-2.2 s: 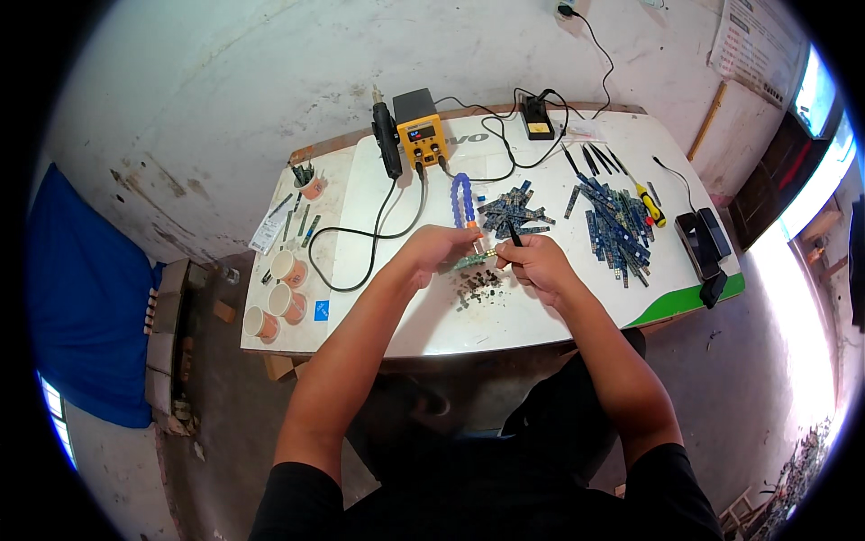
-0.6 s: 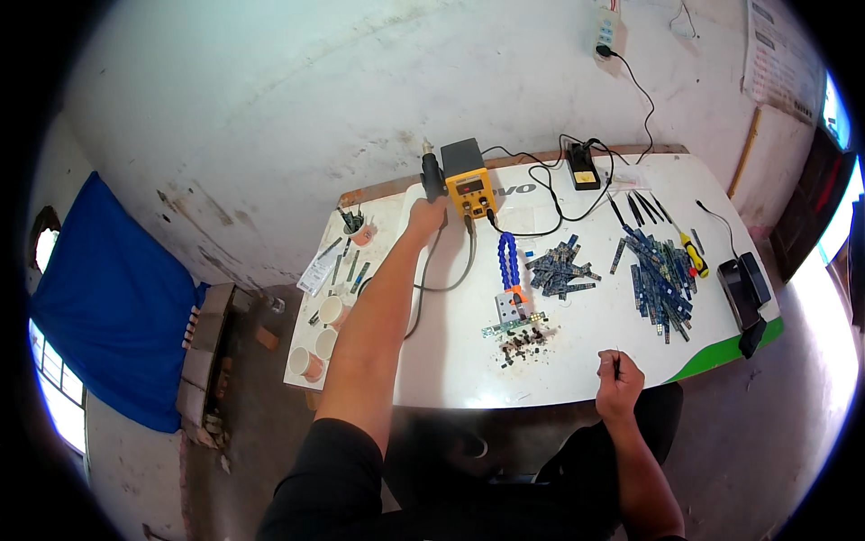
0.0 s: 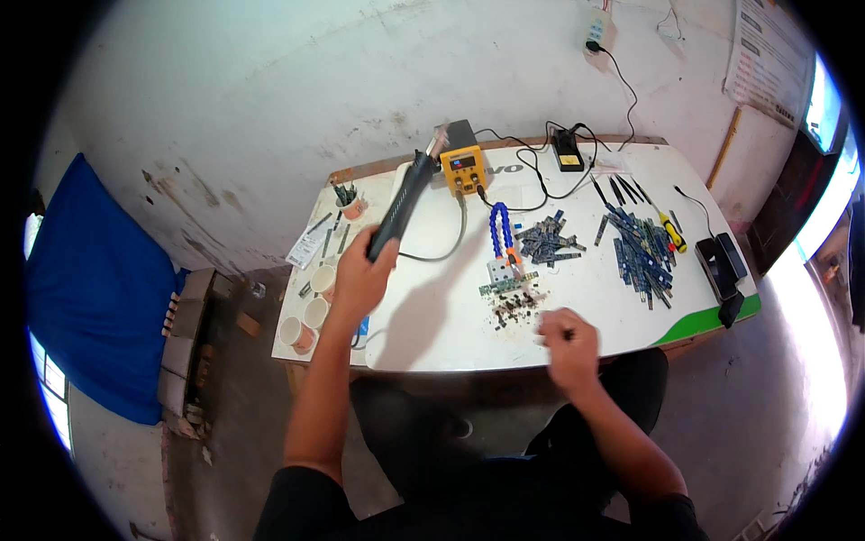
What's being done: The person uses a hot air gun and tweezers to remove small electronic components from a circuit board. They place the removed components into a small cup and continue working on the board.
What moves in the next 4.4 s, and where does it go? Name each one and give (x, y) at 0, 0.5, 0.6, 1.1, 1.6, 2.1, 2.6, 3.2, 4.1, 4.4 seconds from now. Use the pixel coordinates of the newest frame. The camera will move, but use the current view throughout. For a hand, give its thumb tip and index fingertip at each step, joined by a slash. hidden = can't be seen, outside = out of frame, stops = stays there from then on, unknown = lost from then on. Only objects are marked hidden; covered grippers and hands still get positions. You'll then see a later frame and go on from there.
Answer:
black hot air gun: (403, 206) (436, 335) (441, 350) (421, 418) (366, 248) (382, 211) (414, 198) (414, 203) (429, 203) (430, 201)
black curved tweezers: (566, 334) hidden hidden hidden (604, 353) (622, 295) stops
left hand: (395, 245)/(389, 236) (444, 392)/(427, 385) (474, 438)/(459, 427) (497, 425)/(465, 363) (363, 231)/(372, 211) (421, 233)/(415, 203) (457, 228)/(449, 208) (453, 232)/(451, 213) (463, 229)/(458, 211) (465, 227)/(459, 209)
right hand: (544, 318)/(539, 329) (459, 330)/(469, 341) (475, 341)/(490, 354) (490, 389)/(468, 388) (598, 362)/(594, 355) (623, 304)/(622, 296) (620, 302)/(623, 297) stops

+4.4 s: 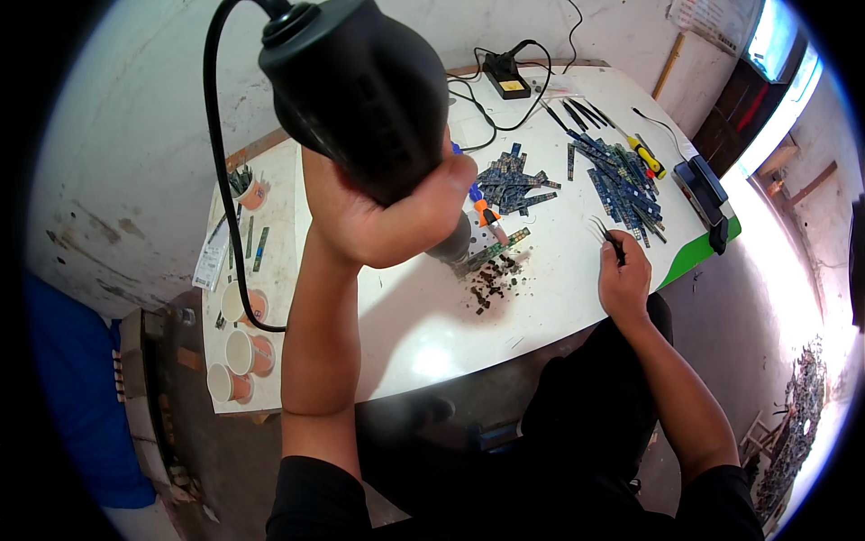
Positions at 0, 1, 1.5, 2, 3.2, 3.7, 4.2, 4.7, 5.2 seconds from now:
black hot air gun: (383, 128) (388, 126) (394, 129) (401, 129) (399, 126) (398, 123) (396, 116) (403, 117) (426, 127)
left hand: (454, 175)/(435, 143) (453, 176)/(435, 151) (472, 184)/(455, 152) (467, 177)/(455, 148) (451, 167)/(443, 142) (461, 165)/(450, 142) (453, 155)/(441, 125) (455, 162)/(443, 133) (473, 169)/(472, 140)

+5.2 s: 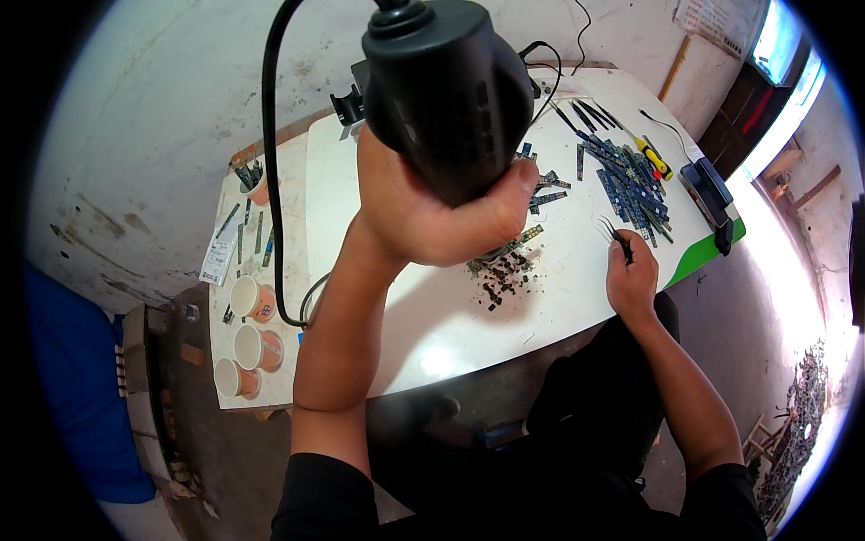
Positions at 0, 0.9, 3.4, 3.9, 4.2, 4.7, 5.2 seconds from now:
black hot air gun: (453, 122) (452, 121) (442, 116) (440, 117) (449, 120) (447, 120) (432, 110)
left hand: (497, 164)/(497, 136) (487, 175)/(484, 151) (489, 154)/(479, 124) (485, 156)/(484, 127) (490, 161)/(487, 131) (489, 158)/(486, 132) (487, 160)/(474, 107)

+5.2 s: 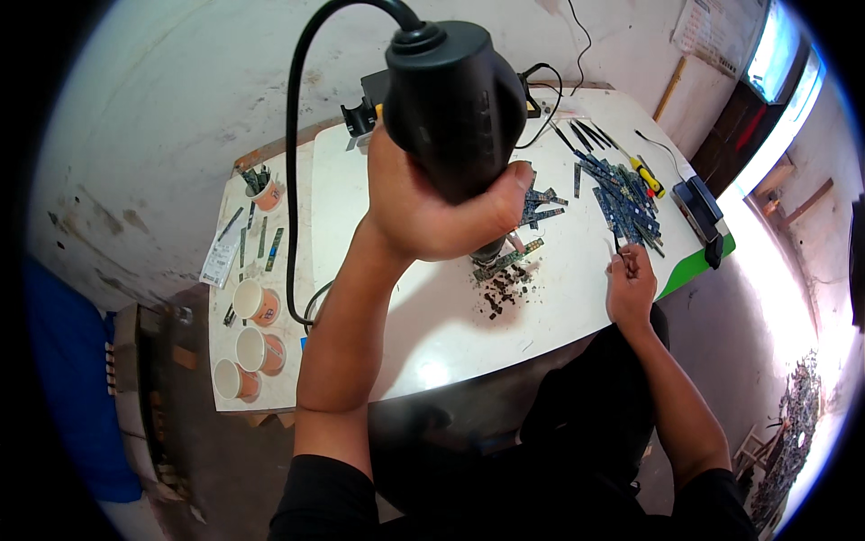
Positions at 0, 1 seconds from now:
black hot air gun: (457, 130) (496, 139)
black curved tweezers: (623, 254) (562, 285)
left hand: (502, 177)/(494, 130) (541, 190)/(516, 166)
right hand: (614, 260)/(614, 251) (551, 290)/(552, 276)

